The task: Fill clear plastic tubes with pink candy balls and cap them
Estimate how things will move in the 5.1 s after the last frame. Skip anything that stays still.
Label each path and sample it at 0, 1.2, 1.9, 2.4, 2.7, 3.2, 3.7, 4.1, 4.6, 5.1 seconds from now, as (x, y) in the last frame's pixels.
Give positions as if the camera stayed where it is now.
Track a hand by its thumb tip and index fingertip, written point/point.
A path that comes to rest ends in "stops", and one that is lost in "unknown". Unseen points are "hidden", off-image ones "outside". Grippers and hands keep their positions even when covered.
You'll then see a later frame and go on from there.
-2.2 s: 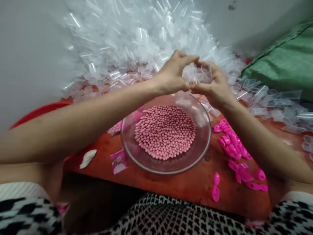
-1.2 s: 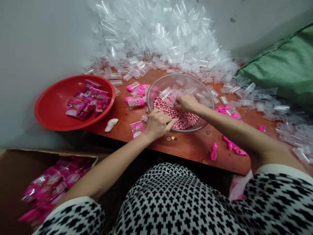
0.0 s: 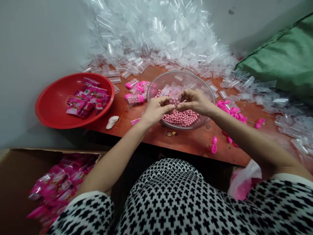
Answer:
clear plastic candy tube: (175, 101) (184, 105) (197, 146) (194, 144) (192, 141) (192, 144) (187, 143) (189, 146) (144, 138) (136, 101)
pink flip cap: (214, 145) (214, 145) (214, 147) (202, 146) (204, 139) (197, 144) (197, 139) (194, 144) (147, 132) (139, 100)
left hand: (178, 107)/(177, 102) (188, 111)/(187, 107) (202, 149)/(202, 145) (197, 145)/(196, 142) (194, 143)/(196, 140) (193, 144)/(197, 143) (190, 140)/(191, 135) (191, 144)/(194, 141) (144, 135)/(141, 127) (139, 104)/(133, 95)
right hand: (176, 110)/(178, 100) (191, 101)/(190, 99) (213, 148)/(210, 145) (202, 148)/(197, 141) (202, 144)/(202, 135) (196, 147)/(197, 147) (207, 145)/(202, 138) (197, 144)/(192, 143) (214, 116)/(209, 124) (221, 94)/(222, 94)

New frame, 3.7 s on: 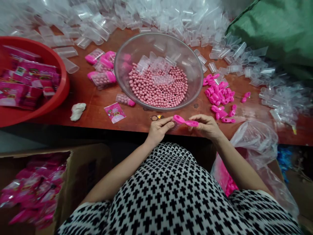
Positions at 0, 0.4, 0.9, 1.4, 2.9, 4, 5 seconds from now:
clear plastic candy tube: (174, 126) (175, 129) (123, 127) (101, 82) (107, 93) stops
pink flip cap: (184, 121) (181, 126) (125, 120) (106, 79) (116, 89) stops
clear plastic candy tube: hidden hidden hidden hidden (160, 79) (147, 79) (178, 121)
pink flip cap: hidden hidden hidden hidden hidden (227, 120) (184, 120)
left hand: (176, 123)/(177, 117) (177, 126)/(180, 123) (120, 122)/(114, 113) (105, 83)/(93, 71) (159, 80)/(158, 75) (167, 78)/(161, 68) (182, 121)/(184, 118)
right hand: (194, 126)/(189, 119) (183, 126)/(178, 125) (201, 92)/(196, 103) (210, 68)/(211, 68) (161, 77)/(162, 72) (227, 120)/(223, 117) (184, 123)/(183, 120)

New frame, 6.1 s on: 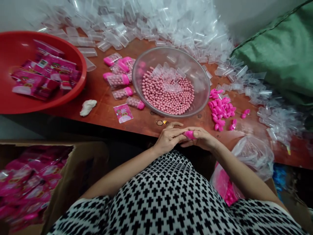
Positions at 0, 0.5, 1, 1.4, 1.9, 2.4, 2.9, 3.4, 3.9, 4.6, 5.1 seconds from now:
clear plastic candy tube: (185, 137) (162, 120) (131, 93) (101, 65) stops
pink flip cap: (189, 134) (164, 115) (136, 88) (108, 61) stops
clear plastic candy tube: hidden hidden (174, 88) (171, 101) (166, 92) (172, 92) (166, 96) (158, 91) (186, 131) (181, 124) (179, 126)
pink flip cap: (245, 114) (245, 114) (245, 114) (245, 114) (245, 114) (245, 114) (245, 114) (244, 115) (240, 105) (197, 119) (184, 126)
left hand: (187, 136)/(191, 133) (156, 118)/(160, 110) unknown
right hand: (191, 134)/(182, 134) (185, 111)/(178, 110) (176, 88)/(172, 87) (169, 97)/(170, 101) (164, 100)/(165, 96) (180, 96)/(176, 91) (184, 100)/(179, 98) (247, 111)/(246, 113) (243, 104)/(240, 99) (197, 126)/(194, 118) (186, 133)/(182, 126)

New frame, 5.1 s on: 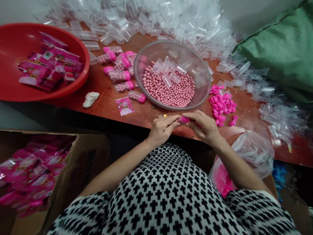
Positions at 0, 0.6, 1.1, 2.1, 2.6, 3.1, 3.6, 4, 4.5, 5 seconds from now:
clear plastic candy tube: (179, 121) (180, 125) (181, 132) (117, 51) (114, 51) stops
pink flip cap: (184, 119) (186, 122) (185, 128) (124, 51) (119, 49) stops
clear plastic candy tube: hidden hidden hidden (173, 78) (169, 92) (162, 79) (172, 80) (193, 122) (188, 121) (184, 123)
pink flip cap: (234, 121) (234, 121) (234, 121) hidden hidden hidden hidden hidden (233, 122) (209, 115)
left hand: (180, 122)/(185, 118) (182, 124)/(185, 119) (182, 130)/(187, 125) (135, 67)/(128, 50) (153, 93)/(154, 81) (157, 85)/(156, 67) (177, 84)/(172, 79) (192, 124)/(195, 120) (189, 122)/(189, 117) (185, 123)/(187, 121)
right hand: (186, 125)/(182, 117) (190, 130)/(184, 117) (193, 126)/(179, 123) (174, 81)/(175, 75) (170, 92)/(171, 93) (163, 89)/(166, 81) (206, 82)/(204, 79) (219, 117)/(218, 116) (236, 123)/(228, 119) (210, 120)/(207, 115)

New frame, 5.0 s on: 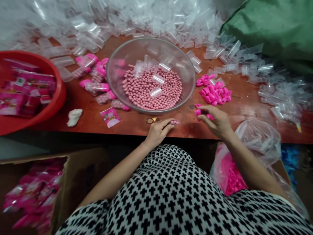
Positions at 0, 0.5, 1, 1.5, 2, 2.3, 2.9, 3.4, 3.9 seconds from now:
clear plastic candy tube: (174, 123) (169, 126) (170, 130) (171, 132) stops
pink flip cap: (198, 112) (174, 124) (174, 127) (176, 129) (177, 132) (176, 130) stops
left hand: (174, 124)/(177, 121) (173, 126)/(176, 122) (174, 130)/(177, 130) (173, 131)/(178, 130) (175, 133)/(179, 132) stops
right hand: (200, 116)/(198, 110) (177, 127)/(174, 124) (179, 128)/(180, 131) (178, 130)/(181, 133) (178, 133)/(182, 135) (177, 132)/(181, 133) (178, 132)/(181, 133) (178, 134)/(178, 132) (179, 133)/(174, 127)

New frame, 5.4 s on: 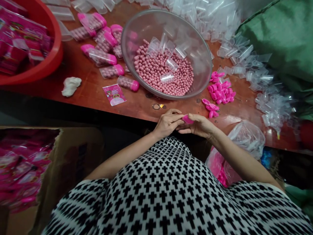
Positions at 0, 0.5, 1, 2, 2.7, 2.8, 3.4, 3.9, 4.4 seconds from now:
clear plastic candy tube: (183, 123) (172, 124) (97, 24) (109, 18) stops
pink flip cap: (188, 119) (175, 120) (109, 24) (119, 20) stops
clear plastic candy tube: hidden hidden (166, 79) (160, 72) (157, 53) (159, 55) (187, 103) (187, 113) (173, 115)
pink flip cap: hidden hidden hidden hidden hidden hidden (211, 109) (202, 100) (194, 109)
left hand: (183, 120)/(186, 117) (169, 122)/(175, 118) (109, 52)/(93, 21) (144, 89)/(147, 79) (155, 61)/(158, 52) (158, 61)/(161, 54) (186, 104)/(188, 97) (189, 114)/(188, 110) (177, 116)/(176, 112)
right hand: (186, 116)/(180, 120) (190, 112)/(179, 117) (163, 77)/(171, 75) (162, 70)/(162, 72) (160, 59)/(163, 60) (162, 63)/(164, 61) (213, 105)/(211, 105) (203, 99)/(203, 99) (199, 108)/(193, 104)

